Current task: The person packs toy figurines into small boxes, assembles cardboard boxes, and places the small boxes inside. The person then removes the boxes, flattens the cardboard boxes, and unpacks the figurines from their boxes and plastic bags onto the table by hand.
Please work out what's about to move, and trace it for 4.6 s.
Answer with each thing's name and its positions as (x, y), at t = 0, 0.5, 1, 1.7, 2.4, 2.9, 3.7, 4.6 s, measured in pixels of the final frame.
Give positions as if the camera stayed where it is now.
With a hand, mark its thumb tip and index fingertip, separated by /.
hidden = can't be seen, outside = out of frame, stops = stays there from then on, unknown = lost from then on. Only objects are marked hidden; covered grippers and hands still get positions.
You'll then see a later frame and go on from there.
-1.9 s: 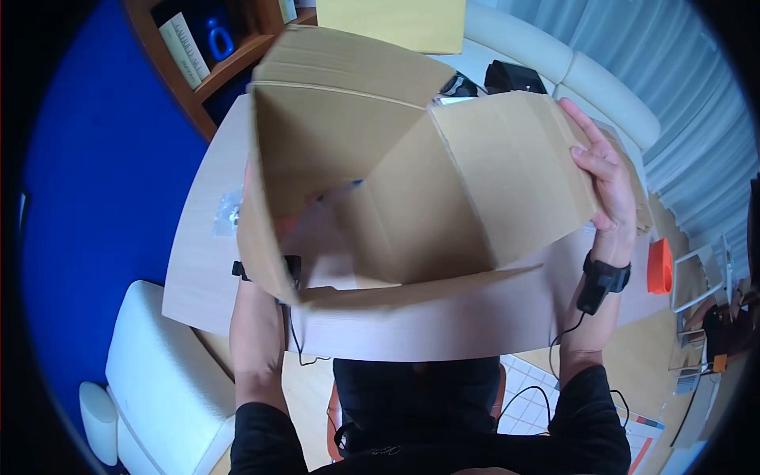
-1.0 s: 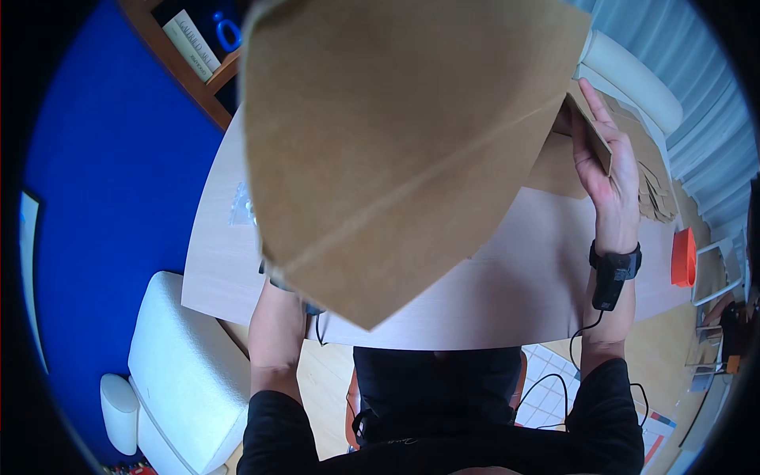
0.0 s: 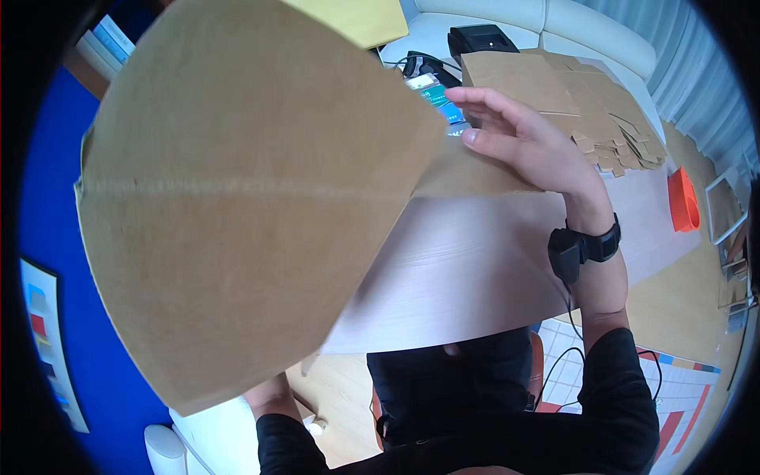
brown cardboard box: hidden hidden hidden (382, 244) (367, 236) (397, 224) (389, 230) (396, 243)
right hand: (473, 130)/(451, 93) (486, 130)/(453, 107) (471, 248)/(421, 155) (459, 249)/(432, 230) (431, 229)/(427, 178) (448, 224)/(468, 186) (447, 205)/(414, 147) (442, 220)/(428, 205)

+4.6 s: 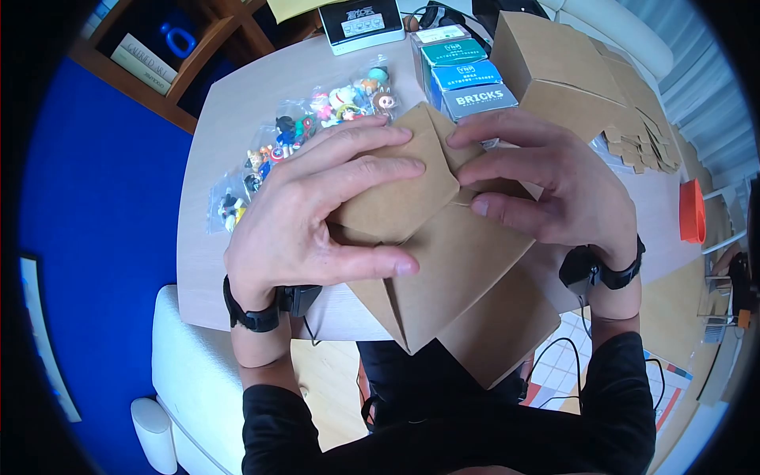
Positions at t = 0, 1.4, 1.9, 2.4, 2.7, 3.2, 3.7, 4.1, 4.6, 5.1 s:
brown cardboard box: (433, 232) (432, 232) (430, 230) (423, 218) (407, 256) (320, 262) (361, 188) (364, 182) (331, 192) (359, 232)
small gray BRICKS box: (481, 102) (481, 102) (481, 102) (481, 102) (481, 102) (481, 102) (481, 102) (475, 122) (501, 148) (545, 56)
left hand: (399, 240)/(410, 166) (387, 217)/(413, 167) (387, 216)/(398, 180) (295, 147)/(312, 176) (278, 230)/(308, 245) (187, 335)/(207, 294) (181, 227)/(215, 160) (172, 210)/(230, 98) (223, 198)/(230, 110) (180, 176)/(242, 218)
right hand: (492, 205)/(478, 185) (486, 280)/(482, 226) (489, 272)/(476, 208) (508, 179)/(519, 171) (469, 236)/(490, 212) (432, 392)/(416, 369) (479, 170)/(476, 154) (495, 127)/(486, 81) (514, 135)/(506, 84) (618, 40)/outside

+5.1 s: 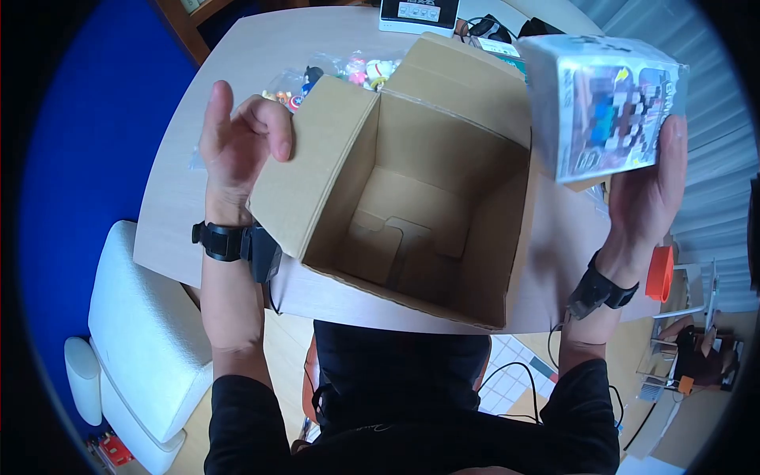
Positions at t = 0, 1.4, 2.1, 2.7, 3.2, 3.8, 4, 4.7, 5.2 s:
brown cardboard box: (410, 202) (430, 203) (416, 184) (416, 184) (416, 184) (416, 184) (416, 184) (416, 184) (427, 208)
small gray BRICKS box: (603, 107) (421, 227) stops
left hand: (210, 79)/(271, 150) (222, 99)/(262, 144) (189, 97)/(264, 55) (434, 196)/(511, 1) (161, 128)/outside (203, 75)/outside (219, 68)/outside (271, 45)/outside (331, 107)/(358, 86)
right hand: (670, 121)/(660, 80) (590, 334)/(576, 57) (691, 365)/(721, 249) (676, 389)/(732, 222) (551, 398)/(543, 344) (445, 403)/(467, 370) (457, 405)/(475, 379) (465, 407)/(477, 391) (537, 125)/(537, 95)

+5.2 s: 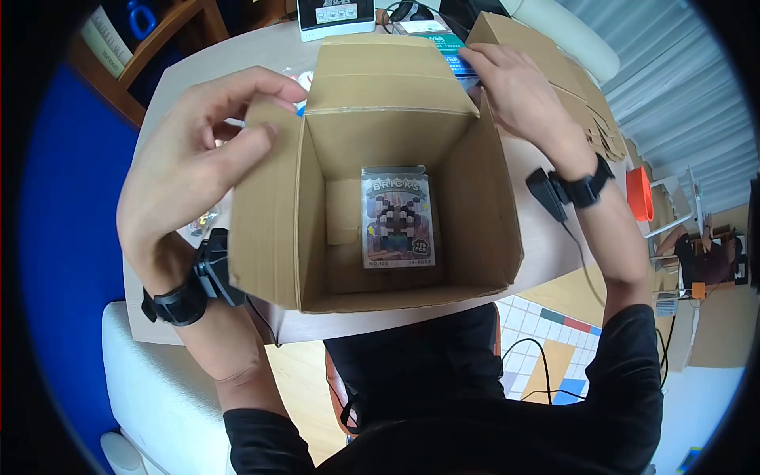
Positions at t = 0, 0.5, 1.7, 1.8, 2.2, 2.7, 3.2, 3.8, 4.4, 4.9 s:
brown cardboard box: (398, 196) (391, 206) (398, 194) (396, 189) (409, 194) (402, 206) (408, 198) (558, 160) (542, 154) (542, 154)
brown cardboard box: (597, 116) (597, 116) (597, 116) (597, 116) (597, 116) (597, 116) (597, 116) (597, 116) (601, 108) (592, 93)
small blue toy box: (463, 68) (459, 86) (411, 208) (411, 208) hidden hidden hidden hidden hidden hidden
left hand: (275, 124)/(296, 97) (252, 128)/(277, 114) (342, 108)/(289, 53) (343, 114)/(284, 57) (305, 142)/(314, 112) (275, 136)/(327, 118) (291, 133)/(334, 104) (485, 223)/(494, 176) (409, 152)/(416, 153) (406, 153)/(416, 156)
right hand: (480, 86)/(473, 57) (482, 100)/(480, 72) (478, 157)/(470, 104) (466, 165)/(457, 99) (464, 177)/(494, 46) (485, 300)/(446, 266) (458, 280)/(439, 270) (577, 200)/(569, 170) (596, 117)/(602, 111) (590, 122)/(598, 115)

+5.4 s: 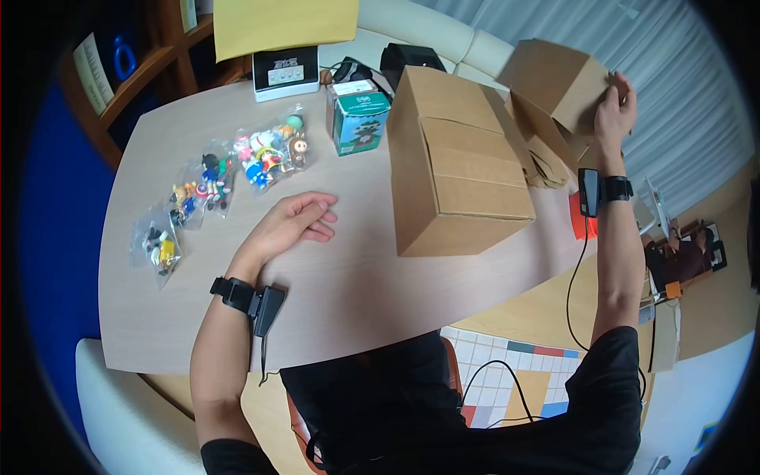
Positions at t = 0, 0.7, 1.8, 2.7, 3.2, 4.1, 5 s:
brown cardboard box: (560, 101) (260, 200) (210, 307) (219, 331) (233, 247) stops
bagged brown monkey figurine: (299, 150) hidden hidden hidden hidden (311, 136) (286, 147)
right hand: (611, 87)/(614, 73) (519, 274)/(519, 278) (378, 326)/(398, 335) (285, 150)/(295, 156) (274, 153)/(296, 123) (294, 140)/(304, 118) (332, 299)/(284, 198)

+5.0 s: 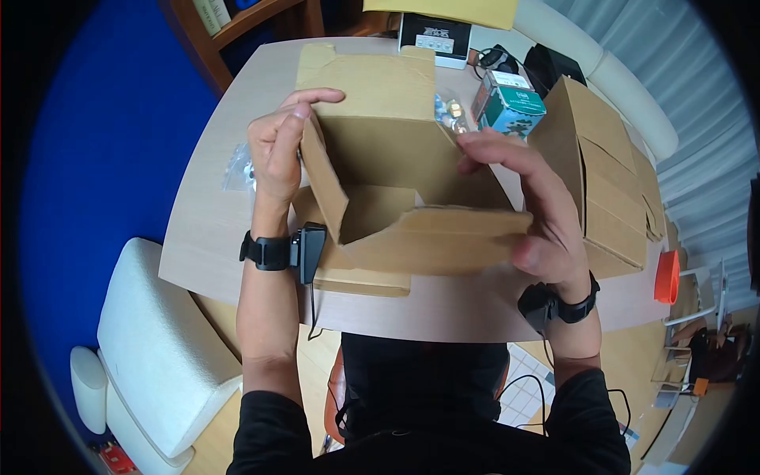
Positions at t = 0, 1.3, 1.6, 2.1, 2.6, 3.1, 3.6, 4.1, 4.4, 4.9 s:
brown cardboard box: (398, 184) (418, 173) (407, 179) (418, 178) (430, 178) (415, 188) (424, 186) (427, 185) stops
left hand: (298, 108)/(317, 144) (371, 146)/(372, 122) (327, 135)/(331, 161) (330, 145)/(325, 170) (382, 161)/(375, 135) (375, 138)/(291, 43) (388, 184)/(408, 143) (377, 171)/(412, 139) (379, 172)/(412, 139) (382, 166)/(409, 148)
right hand: (508, 267)/(475, 159) (460, 274)/(469, 153) (476, 386)/(462, 307) (460, 221)/(482, 146) (521, 313)/(542, 223) (463, 292)/(489, 239) (497, 223)/(490, 204) (480, 197)/(475, 176) (479, 200)/(475, 181) (491, 195)/(497, 151)

